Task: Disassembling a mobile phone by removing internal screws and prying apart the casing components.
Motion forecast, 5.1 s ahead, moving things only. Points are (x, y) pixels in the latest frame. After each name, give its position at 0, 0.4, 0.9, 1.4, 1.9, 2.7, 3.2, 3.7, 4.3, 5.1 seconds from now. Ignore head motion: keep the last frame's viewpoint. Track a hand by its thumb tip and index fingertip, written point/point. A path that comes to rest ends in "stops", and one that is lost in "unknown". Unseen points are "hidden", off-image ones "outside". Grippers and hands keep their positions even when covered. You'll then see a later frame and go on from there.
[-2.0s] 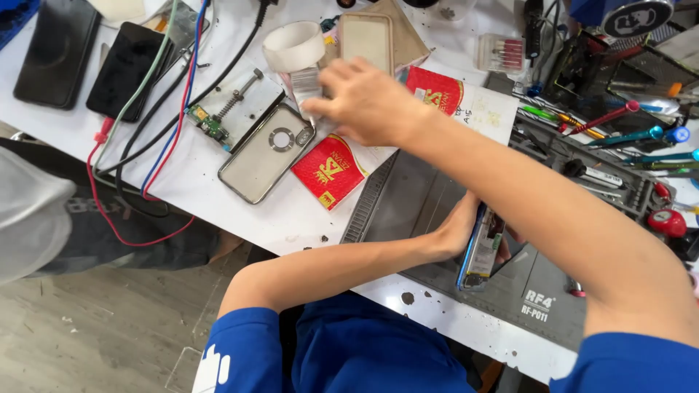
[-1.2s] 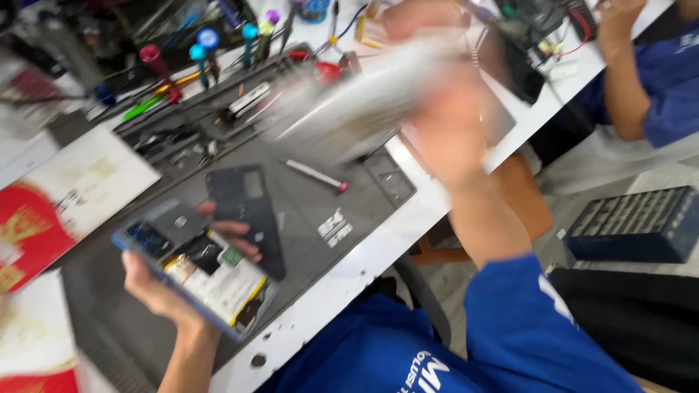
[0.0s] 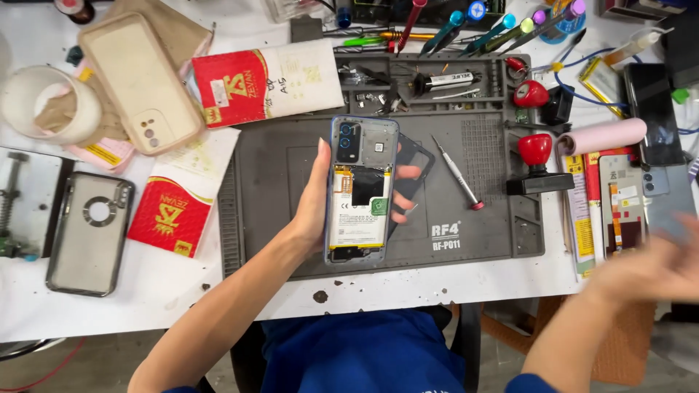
blue smartphone with exposed battery: (362, 190) (355, 183) (362, 189) (368, 198) (365, 196) (371, 180) (382, 159) (393, 167) (388, 171) (399, 172)
left hand: (321, 142)/(403, 154) (325, 138)/(390, 139) (359, 163)/(386, 141) (381, 190)/(384, 143) (375, 175)/(380, 142) (380, 167)/(357, 136) (370, 162)/(349, 103) (389, 190)/(389, 137) (381, 192)/(378, 143) (381, 169)/(408, 152)
right hand: (661, 233)/(670, 242) (396, 129)/(396, 121) (389, 130)/(394, 127) (400, 137)/(398, 142) (395, 133)/(396, 142) (388, 213)/(388, 156) (402, 167)/(398, 131) (395, 179)/(399, 125) (417, 145)/(419, 121) (426, 145)/(420, 116)

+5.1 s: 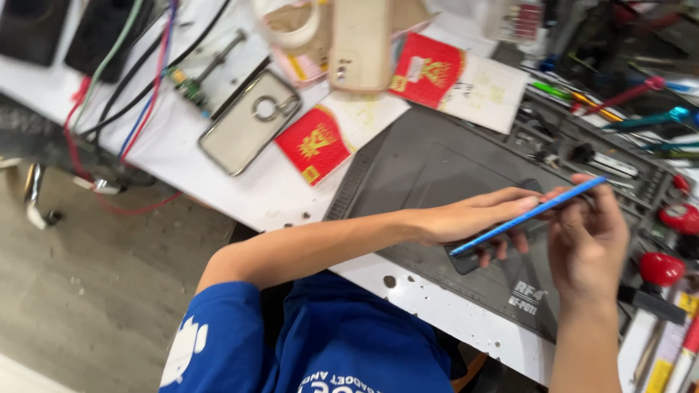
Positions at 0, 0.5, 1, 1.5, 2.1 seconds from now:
blue smartphone with exposed battery: (529, 216) (508, 226) (521, 216) (532, 209) (498, 214)
left hand: (531, 203)/(547, 204) (524, 210)/(535, 201) (520, 202)/(528, 188) (532, 204)/(520, 169) (491, 215)/(478, 186)
right hand: (571, 207)/(575, 179) (547, 201)/(569, 168) (560, 212)/(570, 169) (499, 234)/(522, 190) (490, 230)/(541, 193)

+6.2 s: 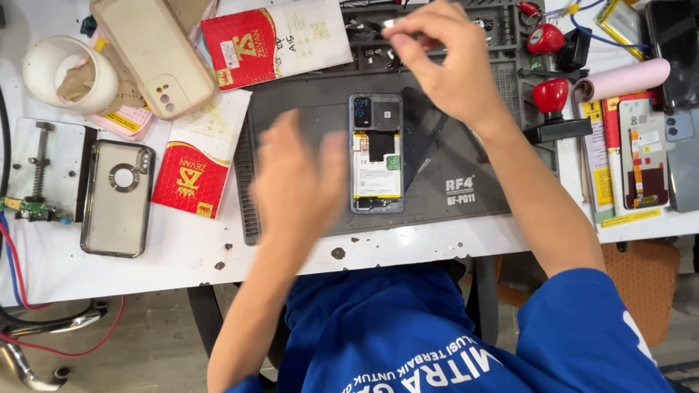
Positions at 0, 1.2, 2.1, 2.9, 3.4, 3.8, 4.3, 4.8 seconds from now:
blue smartphone with exposed battery: (376, 153) (370, 88) (360, 65) (425, 104) (384, 56) (385, 62) stops
small metal SIM ejector pin: (388, 24) (447, 67) hidden hidden (414, 82) (422, 91) (416, 88) hidden
left hand: (330, 140)/(287, 114) (383, 65)/(365, 61) (364, 68)/(338, 63) (419, 104)/(416, 97) (388, 68)/(381, 54) (388, 72)/(377, 56) (389, 74)/(377, 55) (385, 80)/(373, 64)
right hand: (394, 41)/(381, 40) (445, 75)/(437, 75) (411, 109)/(433, 44) (472, 60)/outside (427, 89)/(420, 83) (416, 96)/(410, 94) (412, 95)/(407, 98) (418, 88)/(441, 37)

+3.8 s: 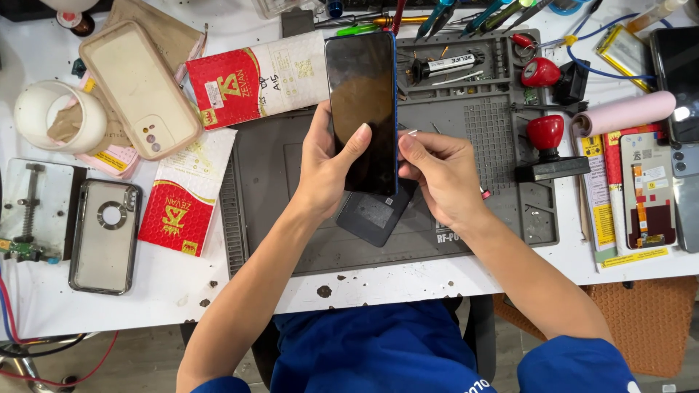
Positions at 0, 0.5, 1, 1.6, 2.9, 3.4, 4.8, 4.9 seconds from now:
blue smartphone with exposed battery: (364, 115) (363, 118) (363, 121) (338, 110) (360, 131) (426, 194) (330, 117) (328, 117)
silver precision screwdriver with red cap: (475, 188) (475, 188) (475, 188) (475, 188) hidden hidden (414, 178) (412, 177)
left hand: (368, 123)/(358, 104) (369, 126)/(357, 104) (364, 132)/(354, 113) (343, 123)/(337, 102) (339, 156)/(353, 112) (360, 148)/(430, 163) (292, 105)/(361, 100) (290, 105)/(357, 100)
right hand: (402, 139)/(397, 135) (399, 137)/(394, 139) (400, 138)/(425, 84) (388, 171)/(383, 127) (433, 129)/(449, 87) (414, 138)/(451, 84) (422, 179)/(416, 172) (418, 180)/(413, 172)

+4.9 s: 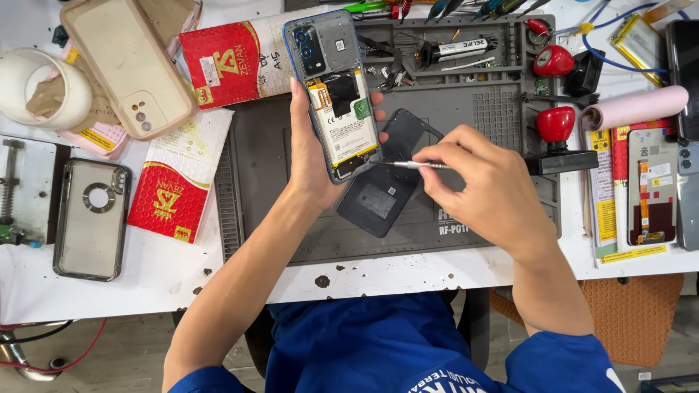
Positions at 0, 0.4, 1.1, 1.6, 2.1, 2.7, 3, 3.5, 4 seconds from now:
blue smartphone with exposed battery: (333, 97) (339, 103) (347, 107) (344, 104) (342, 105) (346, 105) (345, 104) (337, 101) (334, 103)
silver precision screwdriver with red cap: (421, 165) (405, 173) (420, 173) (417, 173) (417, 170) (418, 166) (425, 171) (442, 159) (419, 174)
left hand: (293, 83)/(364, 81) (304, 93)/(366, 90) (317, 99)/(371, 96) (315, 96)/(372, 97) (307, 95)/(373, 96) (312, 97)/(377, 97) (312, 96)/(376, 99) (299, 90)/(368, 88) (299, 93)/(365, 93)
right hand: (424, 168)/(420, 159) (415, 166)/(421, 176) (416, 179)/(412, 122) (419, 172)/(407, 124) (411, 176)/(411, 146) (411, 168)/(423, 160) (420, 178)/(424, 168) (435, 164)/(441, 161) (409, 178)/(415, 176)

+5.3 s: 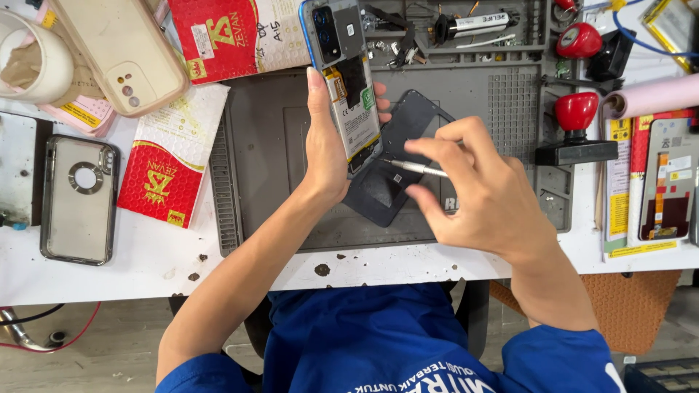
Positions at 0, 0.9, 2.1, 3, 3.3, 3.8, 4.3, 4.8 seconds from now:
right hand: (416, 172)/(423, 159) (425, 161)/(420, 126) (413, 170)/(421, 173) (411, 174)/(427, 179) (420, 183)/(416, 151) (419, 172)/(415, 131) (412, 175)/(406, 160) (420, 174)/(406, 170)

